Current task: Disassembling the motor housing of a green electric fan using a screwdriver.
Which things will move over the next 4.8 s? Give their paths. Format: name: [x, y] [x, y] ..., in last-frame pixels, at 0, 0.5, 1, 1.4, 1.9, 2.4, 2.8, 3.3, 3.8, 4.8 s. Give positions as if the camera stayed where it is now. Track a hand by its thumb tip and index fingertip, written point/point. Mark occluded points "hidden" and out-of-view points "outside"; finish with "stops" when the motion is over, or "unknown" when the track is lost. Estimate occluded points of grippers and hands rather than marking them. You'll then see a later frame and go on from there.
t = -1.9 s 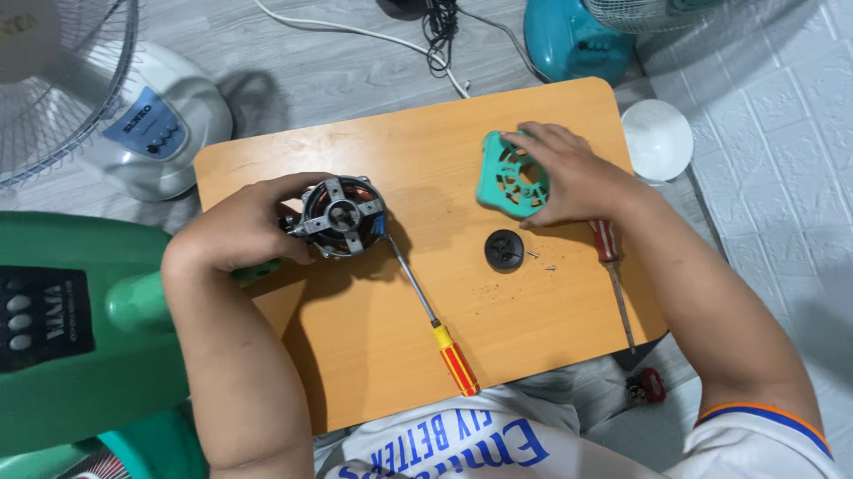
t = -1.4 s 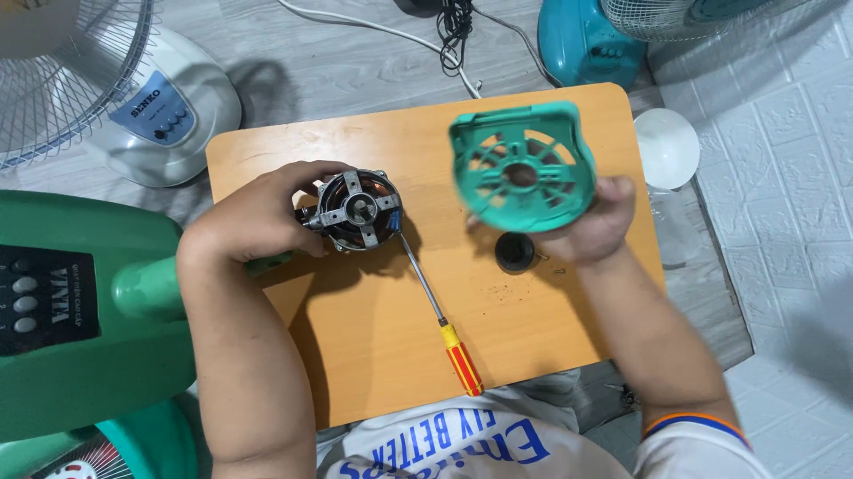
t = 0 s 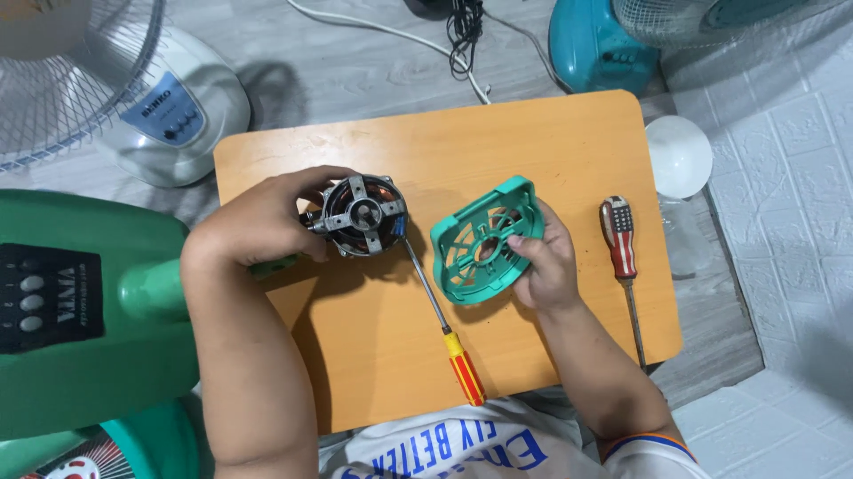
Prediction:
teal plastic motor cover: [488, 243] [482, 252] [511, 235] [501, 235] [499, 227] [489, 206] [489, 214] [466, 233] [467, 236] [483, 239]
right hand: [512, 239]/[516, 207] [510, 245]/[511, 216] [537, 214]/[523, 206] [531, 234]/[520, 207] [525, 230]/[536, 203] [485, 234]/[488, 240] [494, 237]/[503, 247] [501, 226]/[493, 222] [485, 236]/[484, 218] [508, 231]/[501, 213]

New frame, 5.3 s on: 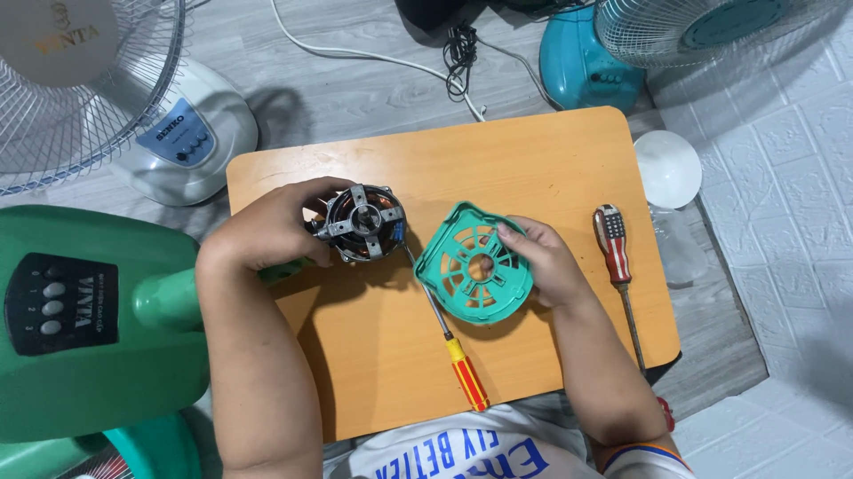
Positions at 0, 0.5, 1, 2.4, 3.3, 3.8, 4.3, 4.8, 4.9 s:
teal plastic motor cover: [476, 265] [531, 235] [561, 219] [550, 200] [474, 210] [474, 210] [474, 208] [456, 201] [456, 200]
small dark screw: hidden hidden hidden hidden [529, 207] [540, 210] [548, 216] [556, 221] [556, 221]
right hand: [503, 230]/[494, 231] [571, 194]/[543, 215] [587, 199]/[565, 203] [570, 193]/[589, 178] [550, 203]/[550, 185] [545, 227]/[534, 207] [486, 235]/[493, 187] [431, 247]/[440, 173] [419, 247]/[454, 165]

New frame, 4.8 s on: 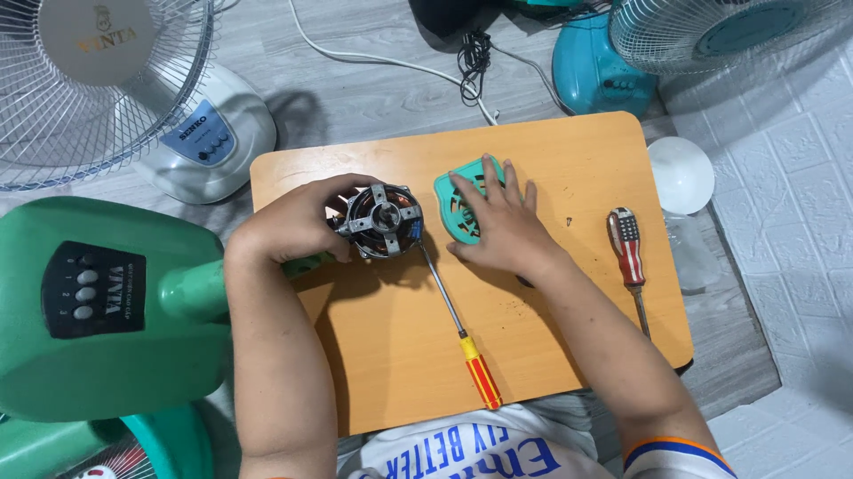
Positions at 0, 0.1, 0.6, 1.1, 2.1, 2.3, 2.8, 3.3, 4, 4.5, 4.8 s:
teal plastic motor cover: [472, 201] [471, 200] [471, 197] [374, 222] [386, 230] [388, 235] [385, 233] [378, 237] [366, 229] [390, 240] [397, 240]
green electric fan with exposed motor: [195, 290] [194, 290] [193, 294] [187, 299] [185, 292] [182, 293] [182, 293] [189, 293] [214, 287] [199, 290] [202, 271]
small metal screw: hidden hidden hidden hidden hidden hidden hidden hidden hidden [588, 277] [525, 252]
left hand: [340, 261]/[373, 183] [341, 261]/[375, 184] [342, 264]/[377, 191] [358, 255]/[374, 204] [346, 217]/[364, 177] [353, 245]/[369, 179] [352, 235]/[373, 184] [355, 254]/[373, 176] [346, 251]/[370, 167] [362, 257]/[386, 184] [371, 250]/[385, 186]
right hand: [446, 245]/[456, 173] [435, 245]/[470, 165] [466, 282]/[453, 147] [421, 272]/[345, 186] [424, 283]/[352, 205] [433, 286]/[358, 211] [418, 289]/[356, 204] [421, 289]/[358, 206] [578, 290]/[584, 268] [595, 288]/[597, 276] [474, 232]/[474, 230]

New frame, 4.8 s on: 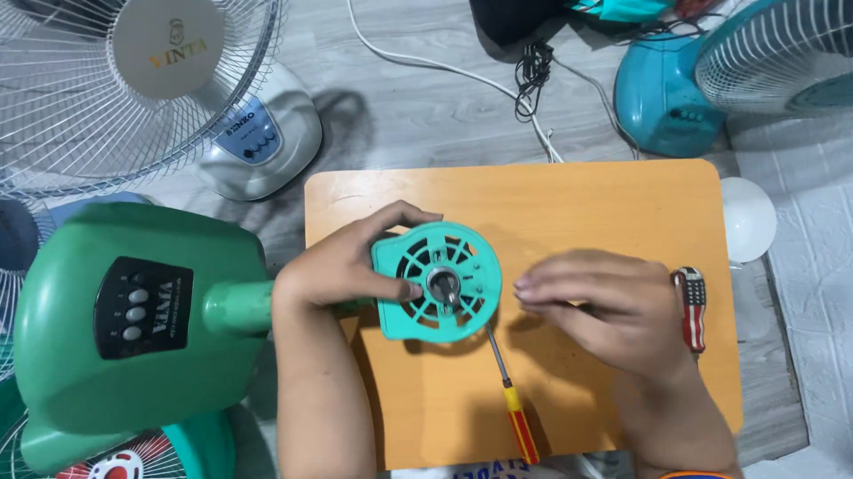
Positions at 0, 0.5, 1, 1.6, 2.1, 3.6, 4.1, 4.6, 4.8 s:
green electric fan with exposed motor: [240, 307] [245, 276] [236, 288] [227, 296] [228, 298] [228, 300] [227, 304] [240, 303] [242, 302]
small metal screw: [577, 309] [443, 239] hidden hidden hidden hidden hidden hidden hidden
right hand: [530, 302]/[533, 304] [459, 242]/[456, 245] [450, 264]/[440, 255] [447, 262]/[434, 248] [440, 267]/[428, 248] [450, 251]/[437, 248] [460, 250]/[447, 238] [448, 229]/[443, 234] [451, 229]/[449, 236]

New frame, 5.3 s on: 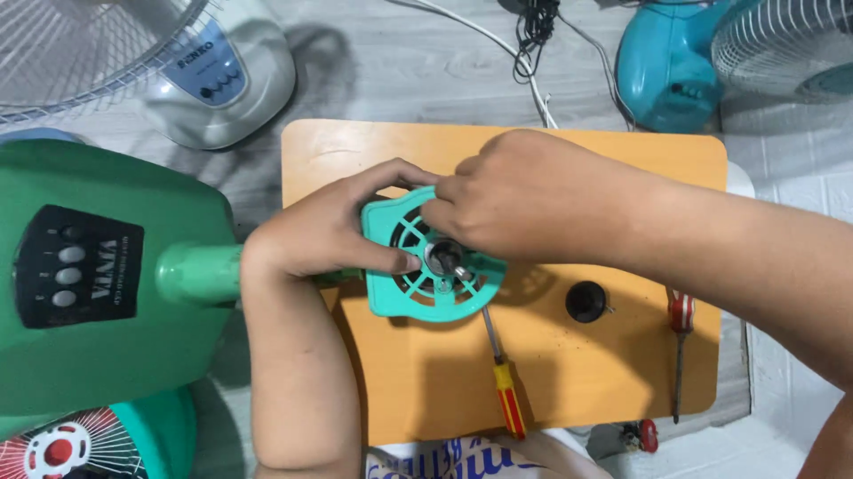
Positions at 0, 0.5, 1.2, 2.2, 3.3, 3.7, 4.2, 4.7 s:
teal plastic motor cover: [435, 255] [434, 256] [431, 258] [428, 257] [454, 245] [460, 249] [458, 245] [463, 242]
green electric fan with exposed motor: [196, 273] [189, 278] [184, 275] [193, 276] [205, 296] [208, 320] [204, 303] [195, 291]
small metal screw: hidden [439, 229] hidden hidden hidden hidden hidden [485, 225]
left hand: [398, 271]/[434, 194] [400, 272]/[429, 196] [396, 274]/[430, 195] [406, 267]/[430, 194] [425, 324]/[443, 187] [437, 322]/[450, 180] [456, 291]/[475, 185] [450, 288]/[469, 185]
right hand: [464, 216]/[473, 212] [464, 233]/[455, 210] [448, 228]/[442, 216] [436, 310]/[451, 238] [456, 310]/[478, 226] [450, 315]/[480, 223] [451, 342]/[477, 223] [478, 326]/[478, 208]

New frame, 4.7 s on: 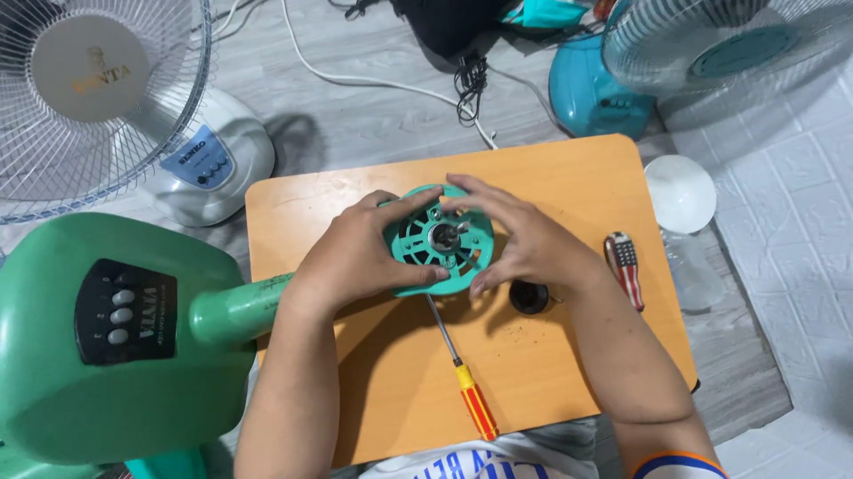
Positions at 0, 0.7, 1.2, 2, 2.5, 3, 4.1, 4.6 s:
yellow and red screwdriver: [458, 363] [466, 367] [723, 382] [578, 189] [565, 186] [564, 194] [572, 190] [567, 187]
right hand: [466, 307]/[445, 210] [497, 428]/[470, 419] outside/[806, 343] [707, 182]/[755, 137] [665, 183]/[757, 146] [661, 200]/[772, 155] [694, 188]/[786, 155] [686, 182]/[775, 146]

